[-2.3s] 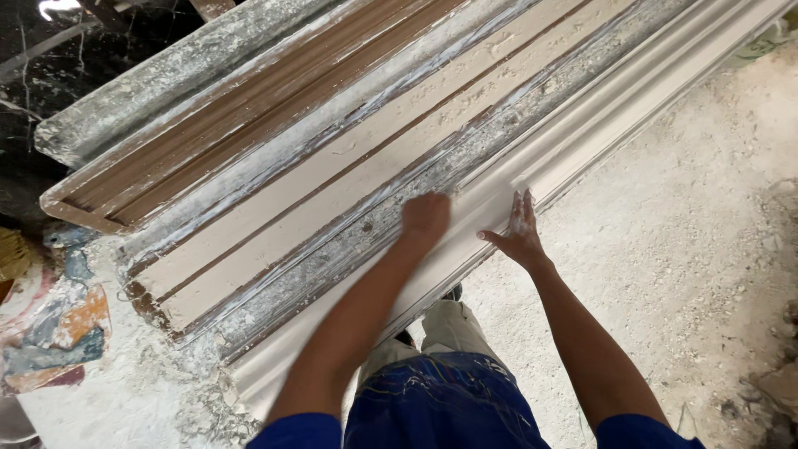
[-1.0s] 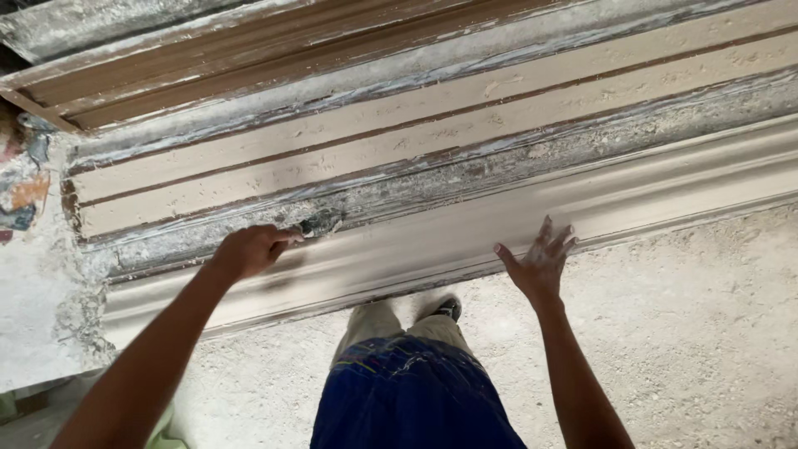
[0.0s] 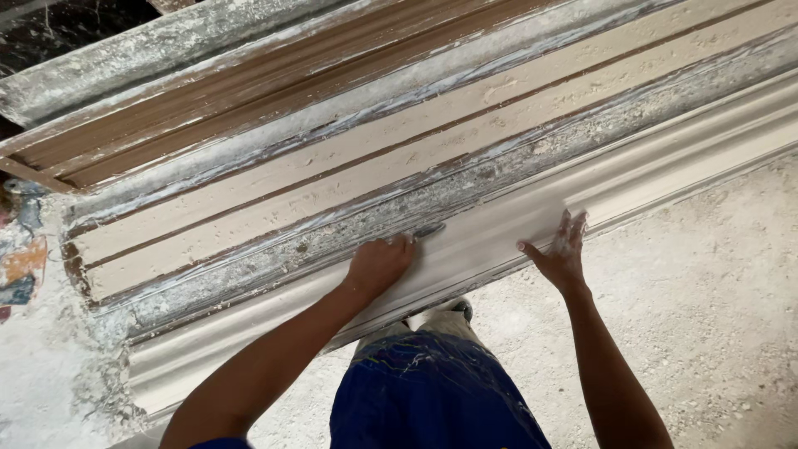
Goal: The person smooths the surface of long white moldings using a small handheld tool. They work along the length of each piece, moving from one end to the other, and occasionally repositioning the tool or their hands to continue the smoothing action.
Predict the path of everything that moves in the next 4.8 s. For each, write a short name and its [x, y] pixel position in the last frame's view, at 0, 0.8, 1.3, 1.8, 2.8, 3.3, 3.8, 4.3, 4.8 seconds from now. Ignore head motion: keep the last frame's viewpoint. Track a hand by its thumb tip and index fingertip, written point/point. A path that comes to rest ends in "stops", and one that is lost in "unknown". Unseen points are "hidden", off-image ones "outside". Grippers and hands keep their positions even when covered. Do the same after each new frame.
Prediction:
small metal scraper: [425, 232] [432, 233] [438, 244] [478, 225] [504, 208] [406, 245] [419, 226] [419, 228] [519, 197]
left hand: [395, 253]/[400, 238] [391, 252]/[402, 236] [410, 258]/[423, 240] [443, 247]/[453, 233] [474, 232]/[485, 218] [379, 261]/[395, 240] [400, 243]/[401, 228] [398, 246]/[407, 240] [499, 224]/[506, 217]
right hand: [518, 244]/[570, 211] [517, 247]/[570, 214] [521, 250]/[572, 212] [523, 253]/[575, 215] [517, 252]/[565, 215] [583, 232]/[623, 198] [570, 239]/[620, 202] [572, 238]/[629, 208] [574, 242]/[634, 210]

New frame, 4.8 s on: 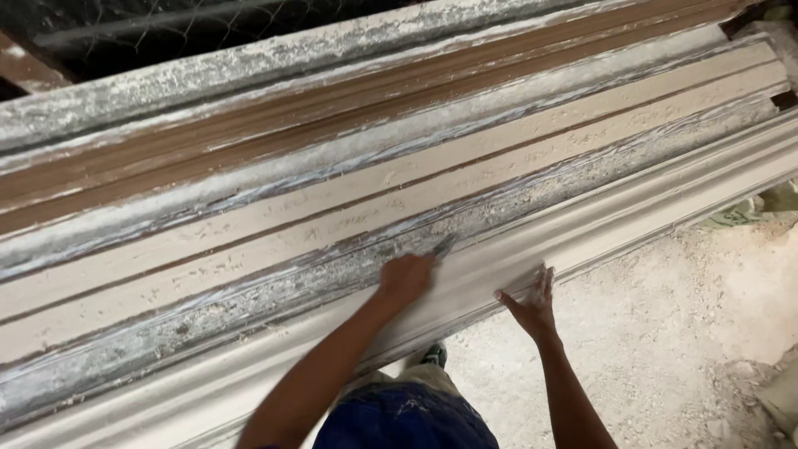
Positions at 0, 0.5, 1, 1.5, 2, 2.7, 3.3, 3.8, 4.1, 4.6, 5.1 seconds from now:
small metal scraper: [441, 247] [408, 259] [407, 271] [416, 266] [487, 240] [382, 281] [398, 287] [464, 263] [536, 222] [456, 267] [444, 255]
left hand: [422, 273]/[430, 266] [401, 288]/[392, 293] [395, 304]/[396, 290] [396, 293]/[403, 284] [465, 265]/[473, 255] [353, 306]/[362, 288] [367, 317]/[383, 294] [439, 287]/[460, 273] [525, 245]/[531, 234] [431, 295]/[437, 273] [424, 270]/[433, 255]
right hand: [495, 291]/[547, 261] [500, 295]/[554, 267] [501, 296]/[554, 264] [503, 290]/[547, 259] [538, 294]/[568, 261] [553, 276]/[597, 245] [545, 278]/[588, 245] [546, 278]/[588, 247] [543, 278]/[582, 245] [543, 281]/[583, 250] [538, 285]/[578, 255]

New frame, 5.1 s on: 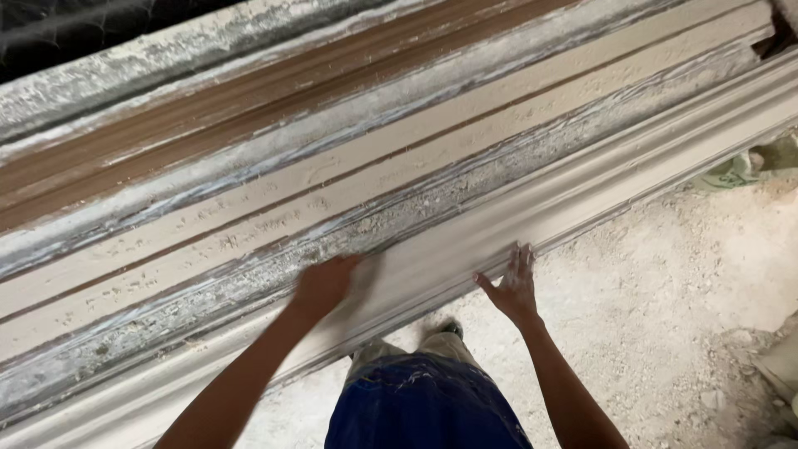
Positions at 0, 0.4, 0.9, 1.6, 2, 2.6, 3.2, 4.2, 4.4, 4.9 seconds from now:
small metal scraper: [369, 254] [379, 247] [352, 270] [471, 200] [390, 240] [451, 212] [523, 187] [524, 211] [456, 242] [562, 188]
left hand: [347, 272]/[358, 256] [356, 270]/[364, 250] [321, 299]/[332, 283] [455, 213]/[453, 205] [377, 256]/[374, 250] [434, 231]/[435, 222] [508, 208]/[504, 203] [503, 232]/[506, 221] [428, 264]/[437, 252] [549, 206]/[547, 203]
right hand: [475, 281]/[518, 248] [470, 284]/[512, 251] [465, 293]/[516, 257] [501, 282]/[519, 252] [529, 246]/[568, 206] [531, 250]/[574, 206] [532, 261]/[580, 218] [528, 266]/[580, 225] [531, 267]/[580, 227] [527, 271]/[575, 231]

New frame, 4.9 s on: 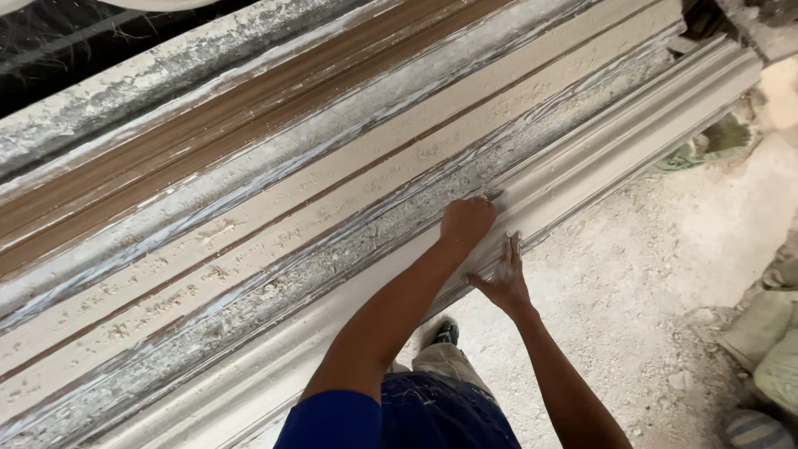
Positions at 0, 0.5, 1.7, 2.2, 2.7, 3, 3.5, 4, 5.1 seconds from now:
small metal scraper: [491, 196] [376, 258] [464, 212] [400, 274] [495, 220] [434, 276] [542, 211] [419, 271] [500, 221]
left hand: [480, 216]/[478, 212] [360, 286]/[358, 272] [453, 230]/[445, 224] [388, 292]/[384, 277] [476, 242]/[478, 226] [401, 308]/[415, 288] [529, 227]/[525, 225] [402, 296]/[396, 290] [487, 242]/[478, 233]
right hand: [466, 283]/[511, 237] [469, 280]/[515, 235] [466, 302]/[506, 256] [538, 265]/[568, 224] [520, 278]/[561, 238] [528, 278]/[569, 236] [524, 283]/[565, 240] [532, 280]/[576, 237] [523, 295]/[564, 250]

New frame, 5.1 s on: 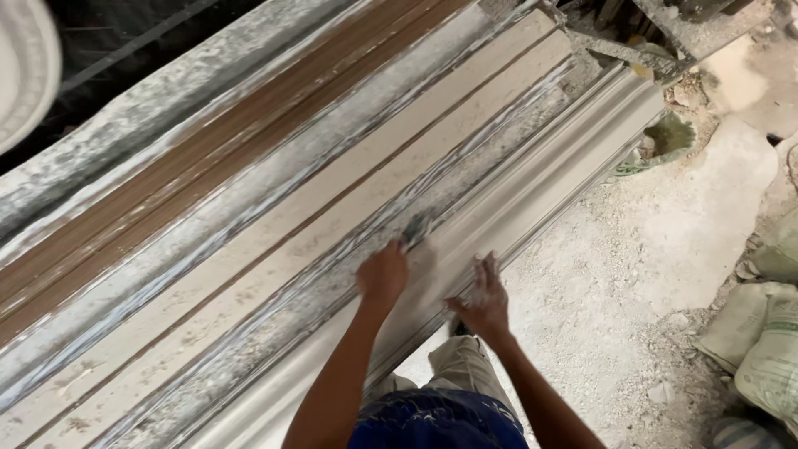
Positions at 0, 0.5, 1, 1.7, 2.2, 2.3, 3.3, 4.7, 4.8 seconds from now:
small metal scraper: [414, 231] [410, 265] [476, 224] [472, 253] [447, 274] [489, 240] [510, 212] [461, 253] [443, 279]
left hand: [401, 252]/[395, 245] [397, 285]/[400, 260] [462, 253]/[460, 239] [446, 283]/[448, 267] [425, 301]/[432, 281] [470, 263]/[468, 256] [501, 229]/[496, 229] [439, 281]/[444, 253] [422, 310]/[433, 283]
right hand: [443, 303]/[478, 255] [514, 269]/[551, 228] [514, 270]/[555, 223] [519, 271]/[561, 224] [526, 271]/[565, 224] [526, 272]/[564, 225] [532, 270]/[571, 228] [582, 232]/[623, 192] [579, 232]/[622, 191]

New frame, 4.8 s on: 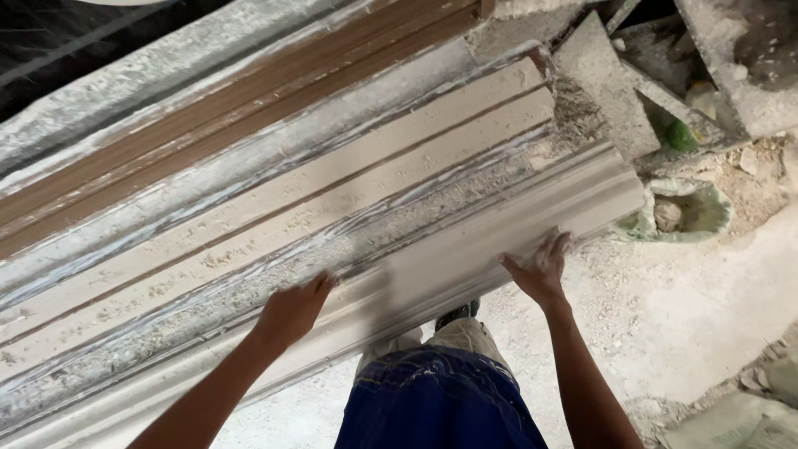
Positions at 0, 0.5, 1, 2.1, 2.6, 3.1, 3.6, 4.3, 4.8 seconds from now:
small metal scraper: [342, 273] [460, 230] [325, 299] [403, 250] [369, 262] [505, 191] [420, 240] [458, 216] [465, 218]
left hand: [311, 298]/[330, 274] [433, 256]/[436, 239] [291, 325]/[303, 306] [391, 274]/[398, 255] [350, 287]/[351, 272] [497, 202]/[488, 205] [405, 257]/[403, 246] [442, 225]/[430, 237] [454, 230]/[452, 215]
right hand: [502, 257]/[561, 226] [506, 256]/[565, 225] [513, 249]/[572, 216] [519, 253]/[581, 224] [514, 255]/[573, 224] [501, 263]/[552, 233] [558, 246]/[562, 247] [539, 243]/[567, 258] [576, 281]/[584, 290]

